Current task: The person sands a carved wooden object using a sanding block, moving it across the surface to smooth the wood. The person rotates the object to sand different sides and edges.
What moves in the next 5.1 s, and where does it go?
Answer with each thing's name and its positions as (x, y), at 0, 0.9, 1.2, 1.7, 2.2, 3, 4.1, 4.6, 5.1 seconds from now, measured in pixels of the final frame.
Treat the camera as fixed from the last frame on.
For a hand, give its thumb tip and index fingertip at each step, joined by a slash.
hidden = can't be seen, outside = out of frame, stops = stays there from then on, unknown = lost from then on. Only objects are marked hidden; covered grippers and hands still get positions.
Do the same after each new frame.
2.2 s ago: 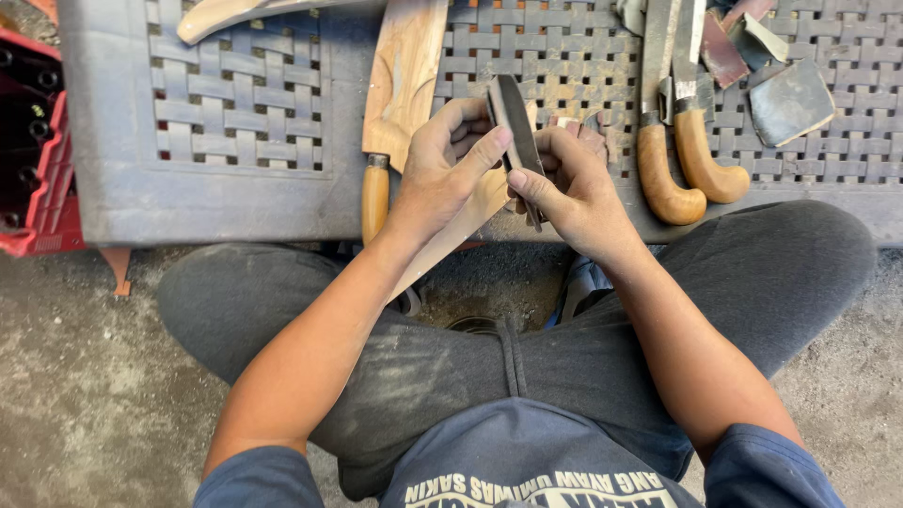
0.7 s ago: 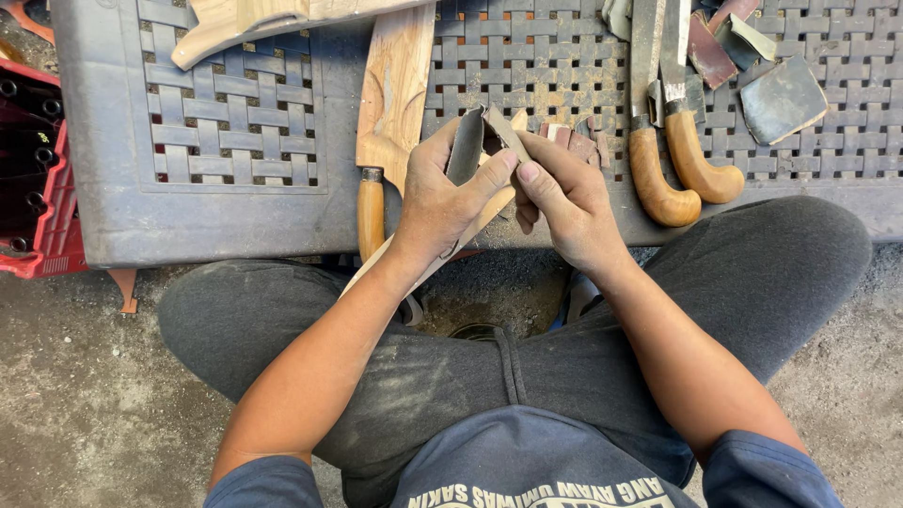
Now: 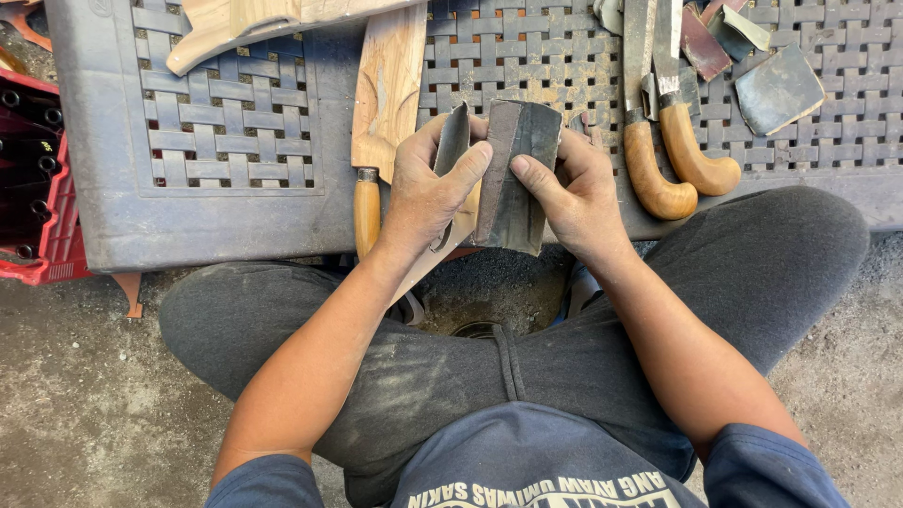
carved wooden sheath: (427, 260) (463, 235) (459, 239) (428, 238) (437, 244) (439, 241) (440, 251) (445, 246) (444, 244)
folded maroon sandpaper strip: (451, 144) (477, 167) (501, 155) (531, 152) (503, 185) (517, 191) (502, 175) (502, 168) (520, 194)
left hand: (485, 149)/(489, 135) (484, 125)/(502, 138) (506, 133)/(506, 129) (466, 235)/(433, 179) (470, 242)/(437, 185) (478, 228)/(445, 179) stops
right hand: (519, 163)/(514, 151) (547, 150)/(531, 152) (507, 175)/(493, 146) (543, 156)/(538, 179) (499, 182)/(501, 206) (516, 194)/(523, 219) (509, 184)/(519, 215) (513, 183)/(516, 207) (519, 196)/(524, 222)

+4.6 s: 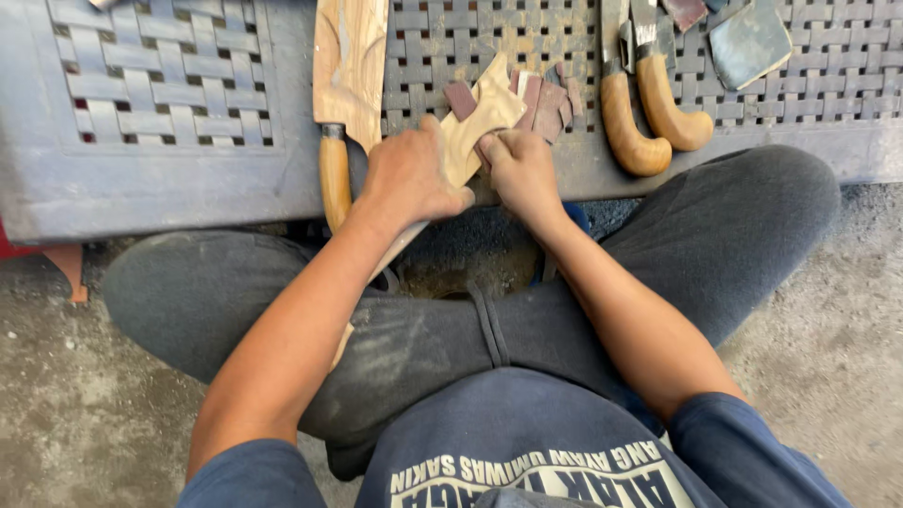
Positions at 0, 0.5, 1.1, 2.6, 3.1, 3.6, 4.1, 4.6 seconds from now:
folded maroon sandpaper strip: (478, 130) (496, 158) (497, 164) (500, 162) (485, 131) (489, 144) (484, 139) (498, 134)
right hand: (491, 146)/(493, 172) (495, 160)/(501, 188) (494, 161)/(498, 190) (502, 167)/(503, 201) (492, 154)/(502, 185) (496, 157)/(501, 177) (489, 152)/(500, 175) (503, 162)/(500, 190)

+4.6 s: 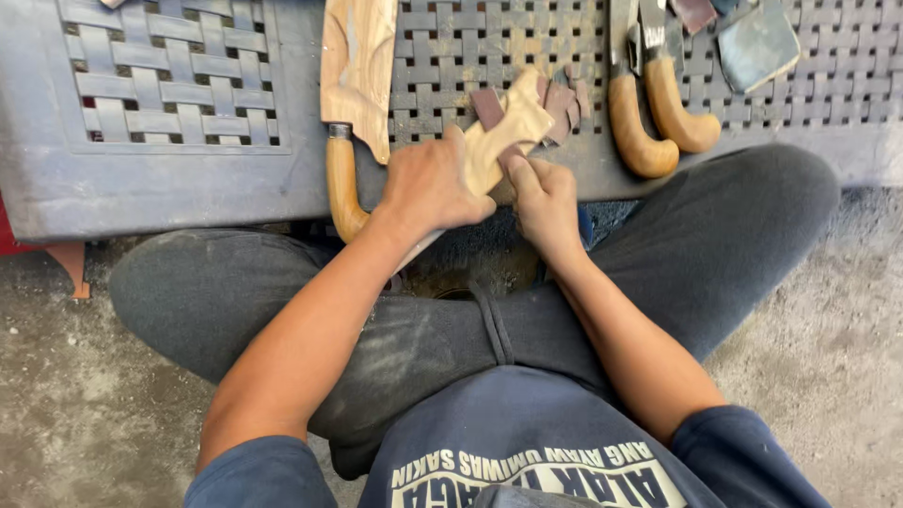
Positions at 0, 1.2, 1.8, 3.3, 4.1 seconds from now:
carved wooden sheath: (430, 223) (418, 218) (418, 218) (424, 215) (411, 214)
folded maroon sandpaper strip: (506, 144) (486, 142) (486, 141) (489, 134) (676, 68)
left hand: (484, 210)/(448, 161) (472, 193)/(429, 143) (473, 194)/(427, 144) (473, 194)/(432, 141) (466, 162)/(470, 156)
right hand: (511, 171)/(507, 199) (504, 168)/(505, 186) (500, 166)/(503, 190) (502, 153)/(503, 186) (730, 129)/(734, 86)

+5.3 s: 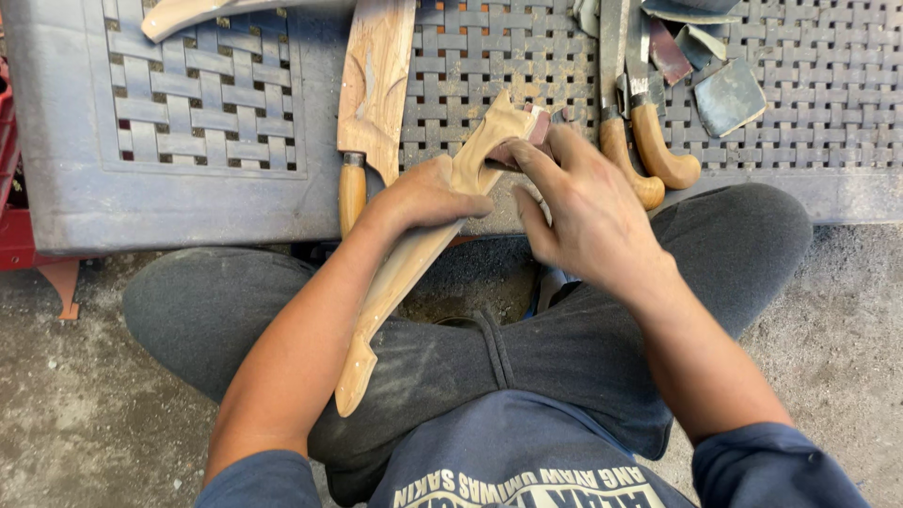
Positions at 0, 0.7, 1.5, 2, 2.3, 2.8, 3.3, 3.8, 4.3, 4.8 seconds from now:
folded maroon sandpaper strip: (508, 154) (504, 191) (489, 168) (491, 167) (496, 173) (493, 173) (489, 162) (498, 172) (498, 172) (492, 166)
left hand: (487, 213)/(457, 194) (472, 223)/(429, 160) (485, 227)/(434, 174) (474, 228)/(435, 175) (474, 224)/(432, 174) (469, 214)/(423, 168) (474, 222)/(430, 169) (478, 217)/(430, 166) (472, 226)/(428, 176) (477, 226)/(431, 171)
right hand: (531, 187)/(523, 155) (503, 180)/(519, 177) (505, 181)/(519, 191) (508, 172)/(522, 182) (508, 172)/(520, 184) (506, 179)/(524, 190) (505, 176)/(518, 183) (512, 175)/(523, 182) (513, 182)/(523, 187) (512, 171)/(521, 177)

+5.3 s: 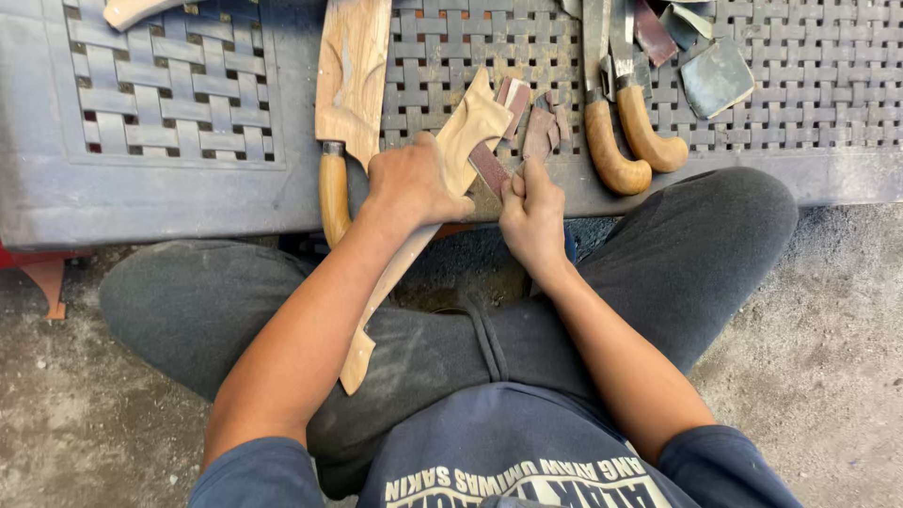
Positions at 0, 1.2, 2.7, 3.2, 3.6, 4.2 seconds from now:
carved wooden sheath: (413, 234) (412, 232) (408, 233) (406, 222) (405, 236) (386, 259)
folded maroon sandpaper strip: (492, 171) (469, 143) (480, 149) (558, 156) (677, 90) (578, 72)
left hand: (464, 213)/(417, 161) (463, 214)/(414, 156) (465, 209)/(417, 156) (461, 204)/(409, 146) (467, 178)/(457, 155) (472, 186)/(460, 182)
right hand: (502, 162)/(511, 166) (497, 159)/(506, 164) (503, 150)/(517, 160) (586, 170)/(605, 198) (699, 119)/(708, 115) (587, 102)/(589, 53)

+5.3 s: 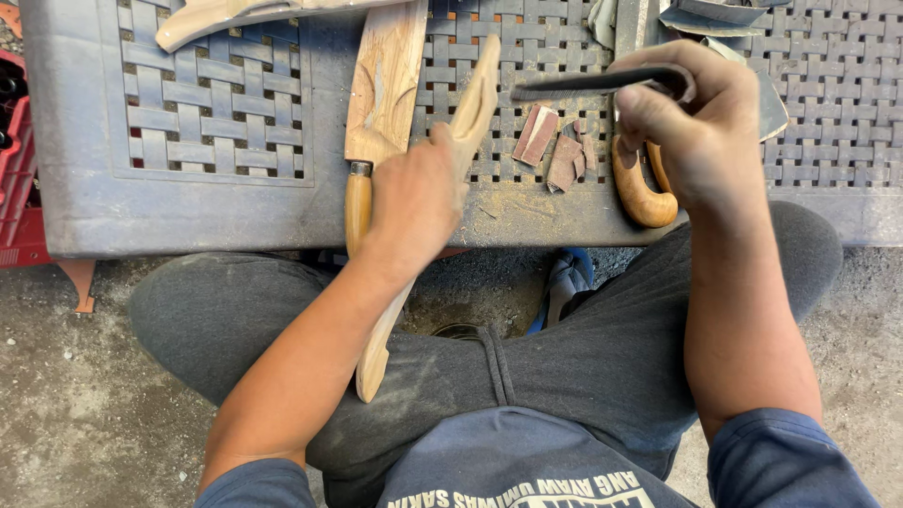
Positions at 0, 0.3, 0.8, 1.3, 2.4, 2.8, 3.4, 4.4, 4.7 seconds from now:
carved wooden sheath: (420, 230) (437, 241) (446, 244) (446, 239) (450, 233) (449, 233) (449, 226) (441, 241) (442, 241)
folded maroon sandpaper strip: (607, 82) (542, 138) (543, 120) (512, 137) (513, 133) (521, 129) (515, 123) (507, 138) (504, 138)
left hand: (460, 191)/(435, 152) (465, 201)/(462, 174) (469, 212)/(466, 180) (467, 214)/(468, 176) (470, 209)/(475, 170) (469, 218)/(472, 173) (470, 213)/(471, 171) (468, 223)/(468, 176) (466, 221)/(467, 179)
right hand: (618, 95)/(615, 82) (550, 124)/(560, 117) (557, 104)/(563, 102) (505, 132)/(514, 125) (515, 124)/(527, 123) (518, 108)/(530, 109) (510, 131)/(523, 126) (510, 118)/(520, 110) (509, 118)/(521, 113)

